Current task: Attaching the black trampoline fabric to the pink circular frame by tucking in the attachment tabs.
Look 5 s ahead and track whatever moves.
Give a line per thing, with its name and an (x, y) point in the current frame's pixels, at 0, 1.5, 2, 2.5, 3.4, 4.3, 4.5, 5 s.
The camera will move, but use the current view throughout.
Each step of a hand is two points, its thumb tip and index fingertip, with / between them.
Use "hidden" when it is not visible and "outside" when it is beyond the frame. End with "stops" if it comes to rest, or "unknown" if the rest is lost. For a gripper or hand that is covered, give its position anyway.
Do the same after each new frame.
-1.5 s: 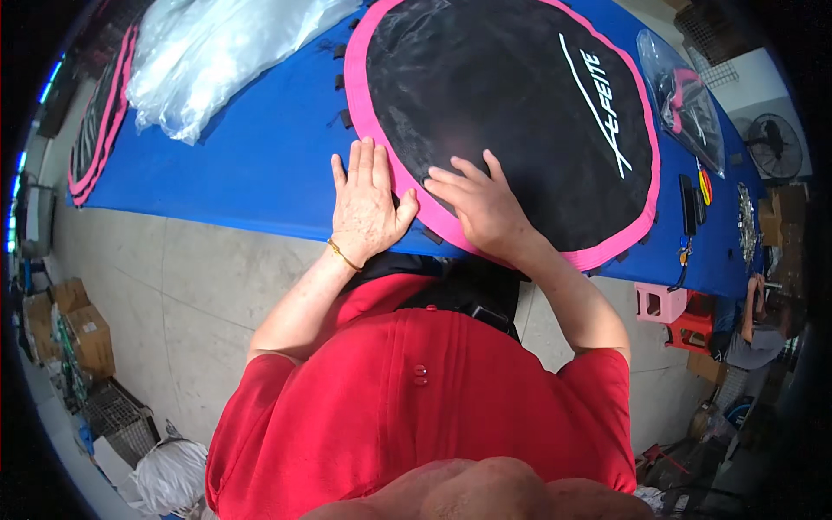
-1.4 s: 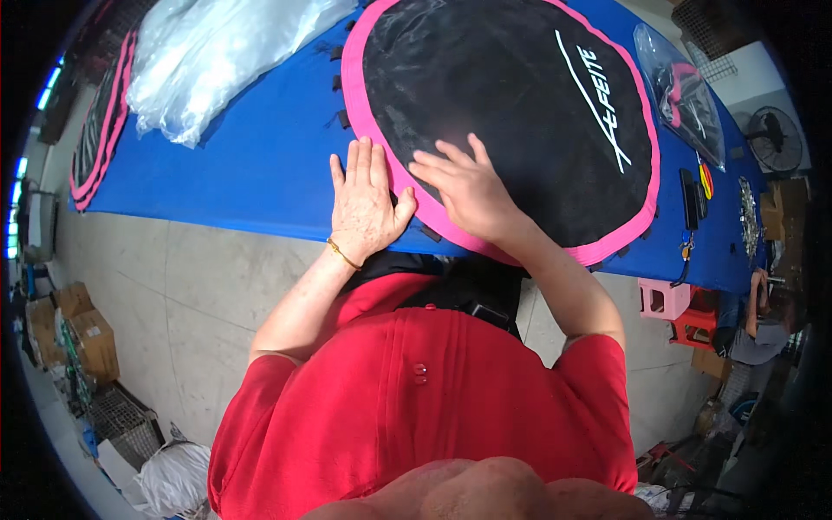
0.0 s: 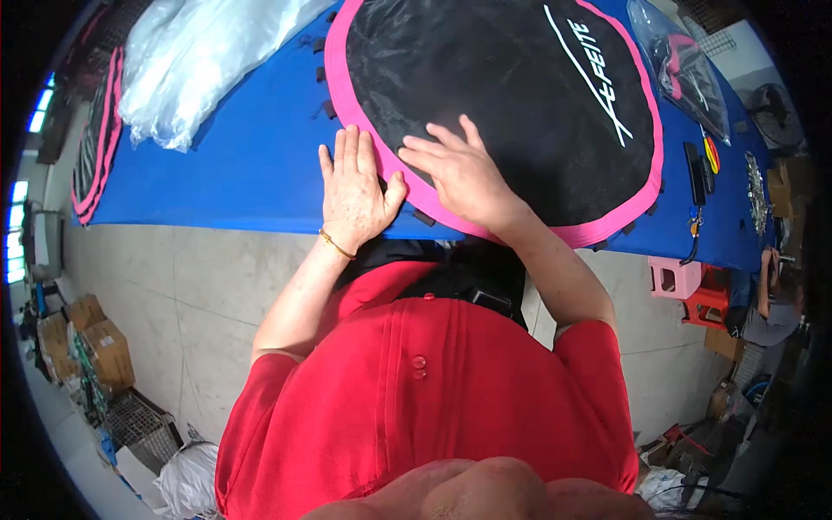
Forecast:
right hand: (435, 172)/(408, 157) (497, 209)/(468, 197) (502, 208)/(479, 190) (462, 193)/(439, 172) (442, 163)/(421, 144) (426, 139)/(399, 120) (438, 138)/(409, 117) (459, 157)/(428, 134)

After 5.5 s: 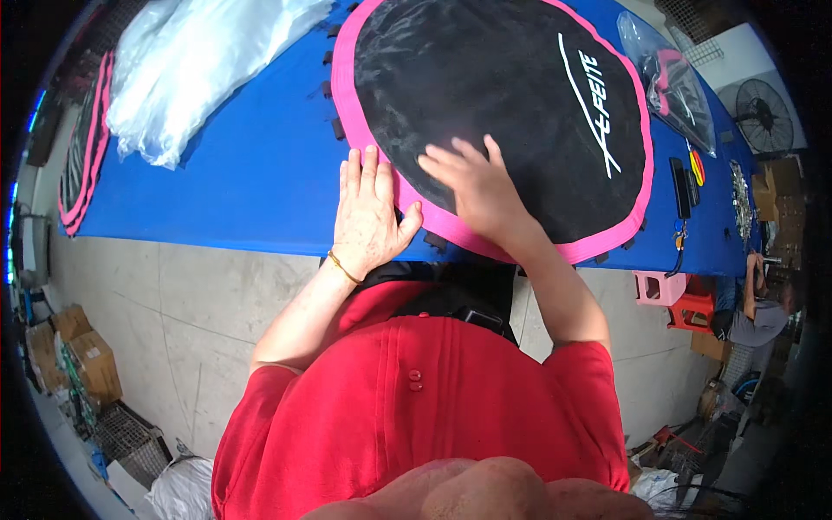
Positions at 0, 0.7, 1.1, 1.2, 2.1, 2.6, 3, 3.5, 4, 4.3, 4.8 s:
right hand: (457, 181)/(427, 159) (456, 210)/(433, 189) (427, 189)/(407, 165) (445, 206)/(424, 185) (478, 216)/(454, 191) (492, 221)/(469, 198) (466, 219)/(442, 200) (470, 221)/(448, 204) (503, 229)/(478, 212) (481, 231)/(460, 209) (505, 230)/(478, 210)

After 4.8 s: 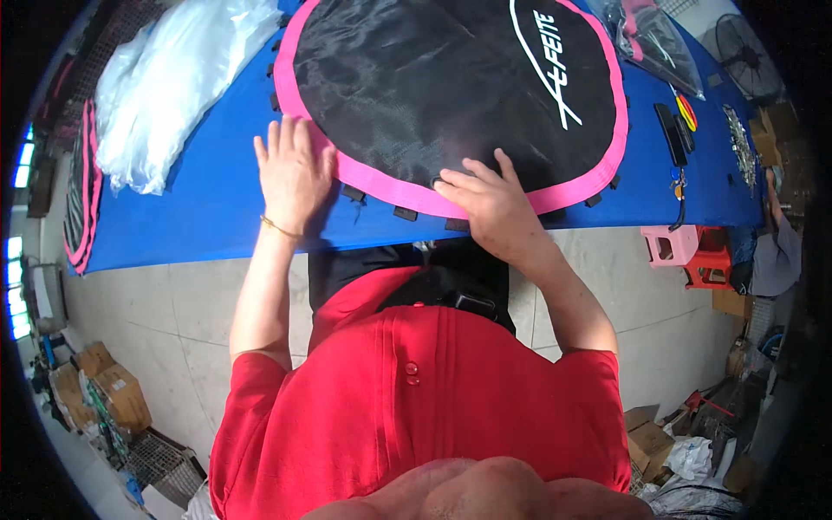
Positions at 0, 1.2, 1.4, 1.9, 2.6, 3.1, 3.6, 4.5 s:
right hand: (476, 199)/(443, 184) (464, 197)/(437, 183) (424, 183)/(401, 169) (447, 191)/(422, 177) (417, 183)/(395, 169) (480, 194)/(458, 175) (545, 174)/(535, 156) (535, 121)/(544, 103)

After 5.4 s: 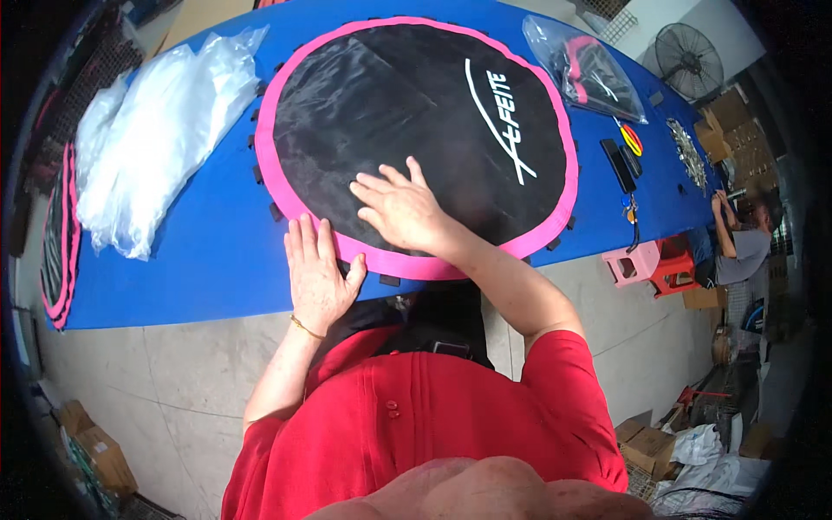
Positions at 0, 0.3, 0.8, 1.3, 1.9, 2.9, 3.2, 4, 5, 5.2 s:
right hand: (367, 209)/(361, 179) (414, 115)/(419, 96) (350, 118)/(354, 99) (302, 161)/(295, 142) (301, 173)/(290, 156) (321, 185)/(299, 171) (326, 198)/(303, 184) (322, 192)/(300, 174) (334, 211)/(312, 195) (332, 184)/(308, 170)

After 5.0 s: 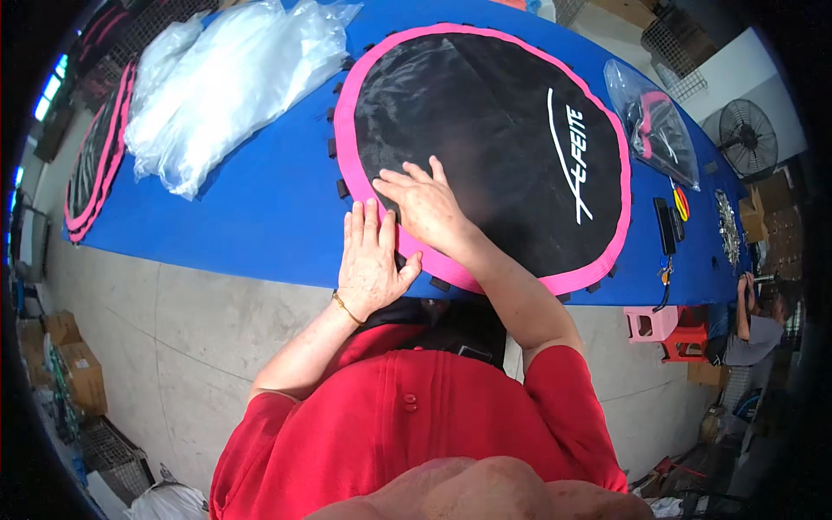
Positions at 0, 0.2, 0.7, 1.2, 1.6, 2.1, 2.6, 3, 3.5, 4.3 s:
right hand: (399, 202)/(380, 181) (402, 176)/(382, 155) (392, 173)/(372, 153) (424, 239)/(406, 216) (413, 226)/(396, 203) (427, 238)/(410, 220) (468, 260)/(449, 243) (468, 263)/(447, 247) (466, 260)/(448, 243) (464, 266)/(450, 247)

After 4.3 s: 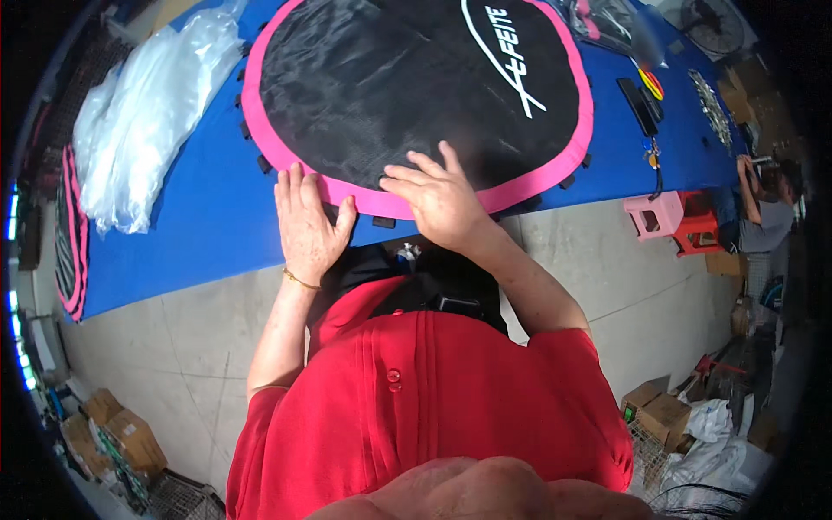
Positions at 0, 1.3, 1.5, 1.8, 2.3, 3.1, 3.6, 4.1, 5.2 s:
round black trampoline mat with pink border: (417, 84) (421, 76) (413, 78) (412, 80) (407, 81) (404, 89) stops
left hand: (346, 198)/(311, 171) (322, 181)/(302, 159) (277, 163)/(270, 148) (302, 172)/(289, 151) (358, 198)/(348, 175) (359, 208)/(350, 188) stops
right hand: (411, 199)/(390, 183) (507, 163)/(514, 143) (473, 181)/(475, 162) (448, 178)/(446, 156) (428, 173)/(418, 153) (345, 180)/(324, 159) (348, 176)/(327, 157) (390, 188)/(368, 175) (416, 193)/(392, 181)

